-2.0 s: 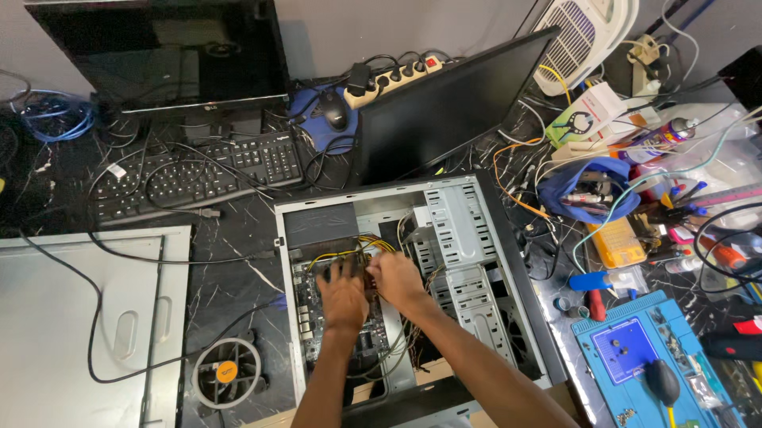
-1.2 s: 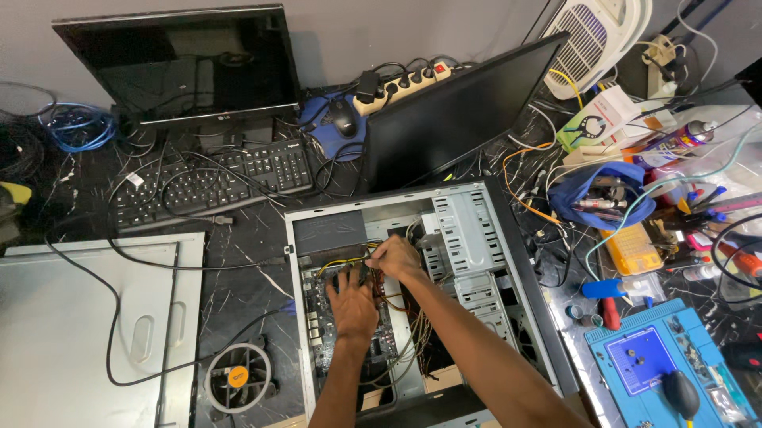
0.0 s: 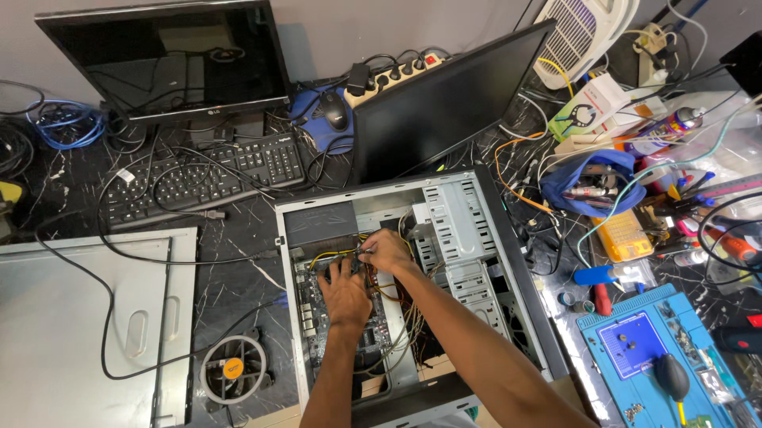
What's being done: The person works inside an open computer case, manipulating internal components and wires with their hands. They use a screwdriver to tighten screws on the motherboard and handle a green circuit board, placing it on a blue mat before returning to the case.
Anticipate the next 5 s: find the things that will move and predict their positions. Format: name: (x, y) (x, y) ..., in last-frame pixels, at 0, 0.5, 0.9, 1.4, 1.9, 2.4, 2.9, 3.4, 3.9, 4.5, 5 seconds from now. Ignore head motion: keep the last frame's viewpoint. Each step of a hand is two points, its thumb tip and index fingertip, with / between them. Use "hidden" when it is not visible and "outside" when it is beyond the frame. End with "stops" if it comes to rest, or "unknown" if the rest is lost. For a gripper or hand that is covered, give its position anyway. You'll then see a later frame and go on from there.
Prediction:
left hand: (374, 295)/(364, 278) (378, 312)/(361, 275) (378, 315)/(360, 278) (376, 313)/(358, 275) (375, 311)/(361, 272) (363, 279)/(362, 260) (360, 272)/(362, 255) (363, 267)/(362, 255) (364, 281)/(364, 256) (250, 259)/(264, 269) (279, 242)/(274, 253)
right hand: (356, 264)/(356, 254) (354, 265)/(356, 256) (355, 263)/(356, 255) (356, 264)/(357, 255) (365, 275)/(364, 262) (365, 317)/(381, 305) (372, 311)/(381, 295) (382, 307)/(381, 301) (372, 315)/(378, 304) (309, 248)/(323, 226) (308, 223)/(358, 211)

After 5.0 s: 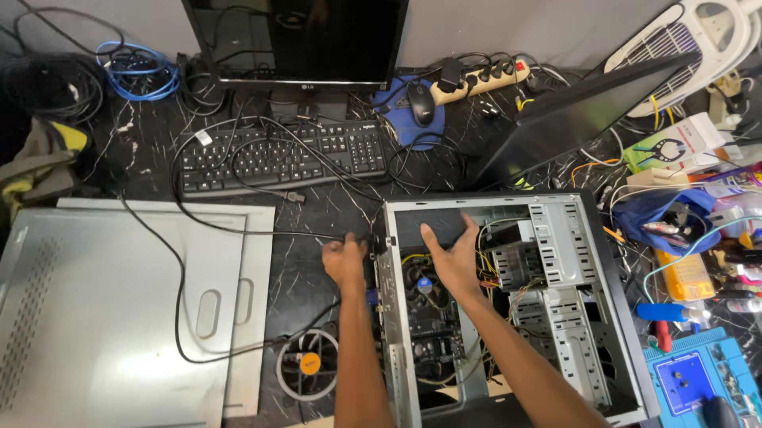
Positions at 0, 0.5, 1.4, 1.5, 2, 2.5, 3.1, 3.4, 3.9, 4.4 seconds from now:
left hand: (357, 236)/(347, 246) (356, 234)/(349, 238) (371, 244)/(359, 255) (368, 246)/(359, 257) (364, 258)/(359, 260) (575, 274)/(534, 238) (589, 280)/(540, 243) (593, 280)/(544, 243) (519, 264)/(498, 238) (421, 271)/(392, 240)
right hand: (423, 228)/(462, 221) (425, 233)/(455, 223) (415, 234)/(454, 227) (416, 235)/(455, 226) (422, 242)/(450, 239) (626, 223)/(600, 230) (580, 231)/(551, 232) (580, 222)/(549, 233) (588, 239)/(595, 215) (587, 241)/(603, 217)

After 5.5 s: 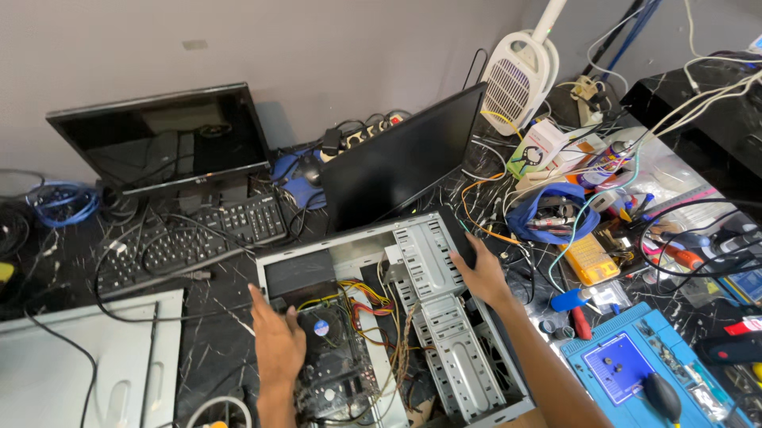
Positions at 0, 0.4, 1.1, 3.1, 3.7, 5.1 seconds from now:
left hand: (293, 316)/(251, 294) (300, 356)/(268, 327) (297, 355)/(266, 326) stops
right hand: (453, 258)/(468, 239) (481, 306)/(484, 290) (482, 306)/(481, 290) unknown

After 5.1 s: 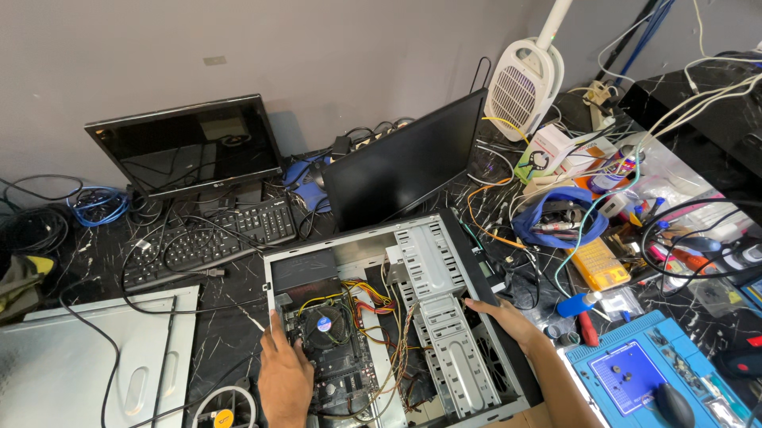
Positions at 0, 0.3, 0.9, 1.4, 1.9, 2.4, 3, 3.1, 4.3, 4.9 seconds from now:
right hand: (468, 308)/(498, 304) (468, 309)/(497, 304) (469, 308)/(493, 305) (469, 308)/(494, 307) (470, 308)/(492, 307) (470, 307)/(481, 307) (470, 307)/(486, 308) (469, 308)/(490, 308) (468, 309)/(500, 305) (450, 325)/(462, 296)

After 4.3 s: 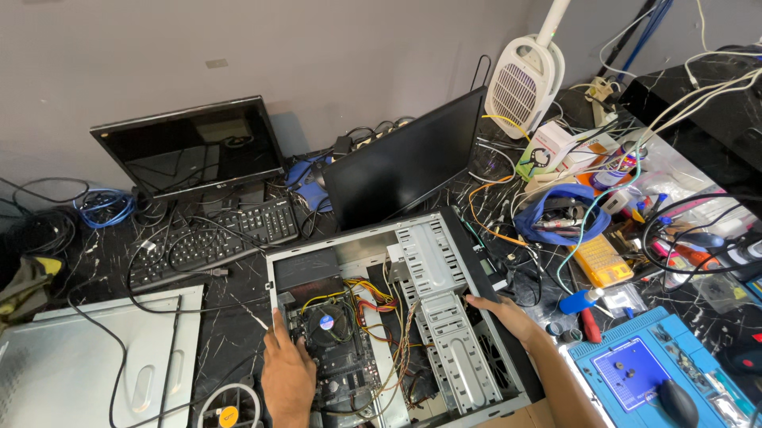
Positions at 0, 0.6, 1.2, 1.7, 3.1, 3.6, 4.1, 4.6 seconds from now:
left hand: (301, 348)/(275, 318) (300, 349)/(278, 320) (303, 349)/(280, 320) (305, 349)/(277, 318) (304, 347)/(278, 318) (305, 344)/(274, 320) (269, 291)/(265, 305) (279, 286)/(277, 302)
right hand: (469, 305)/(501, 301) (451, 322)/(463, 293) (366, 323)/(362, 313) (355, 310)/(370, 320) (356, 311)/(366, 320) (360, 312)/(364, 321) (397, 269)/(405, 249) (394, 272)/(406, 250)

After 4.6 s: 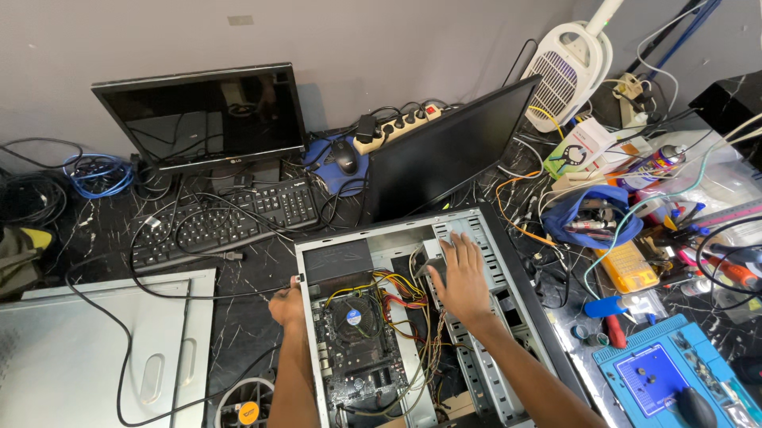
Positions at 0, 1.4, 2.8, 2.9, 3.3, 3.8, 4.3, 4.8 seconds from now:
left hand: (299, 278)/(295, 293) (285, 284)/(286, 300) (403, 394)/(390, 366) (405, 398)/(391, 374) (401, 400)/(391, 377) (390, 393)/(390, 375) (391, 392)/(391, 369) (392, 356)/(386, 364)
right hand: (429, 273)/(443, 250) (436, 279)/(442, 249) (400, 322)/(373, 288) (399, 325)/(371, 289) (395, 317)/(370, 288) (400, 314)/(372, 287) (400, 314)/(372, 290) (383, 302)/(377, 308)

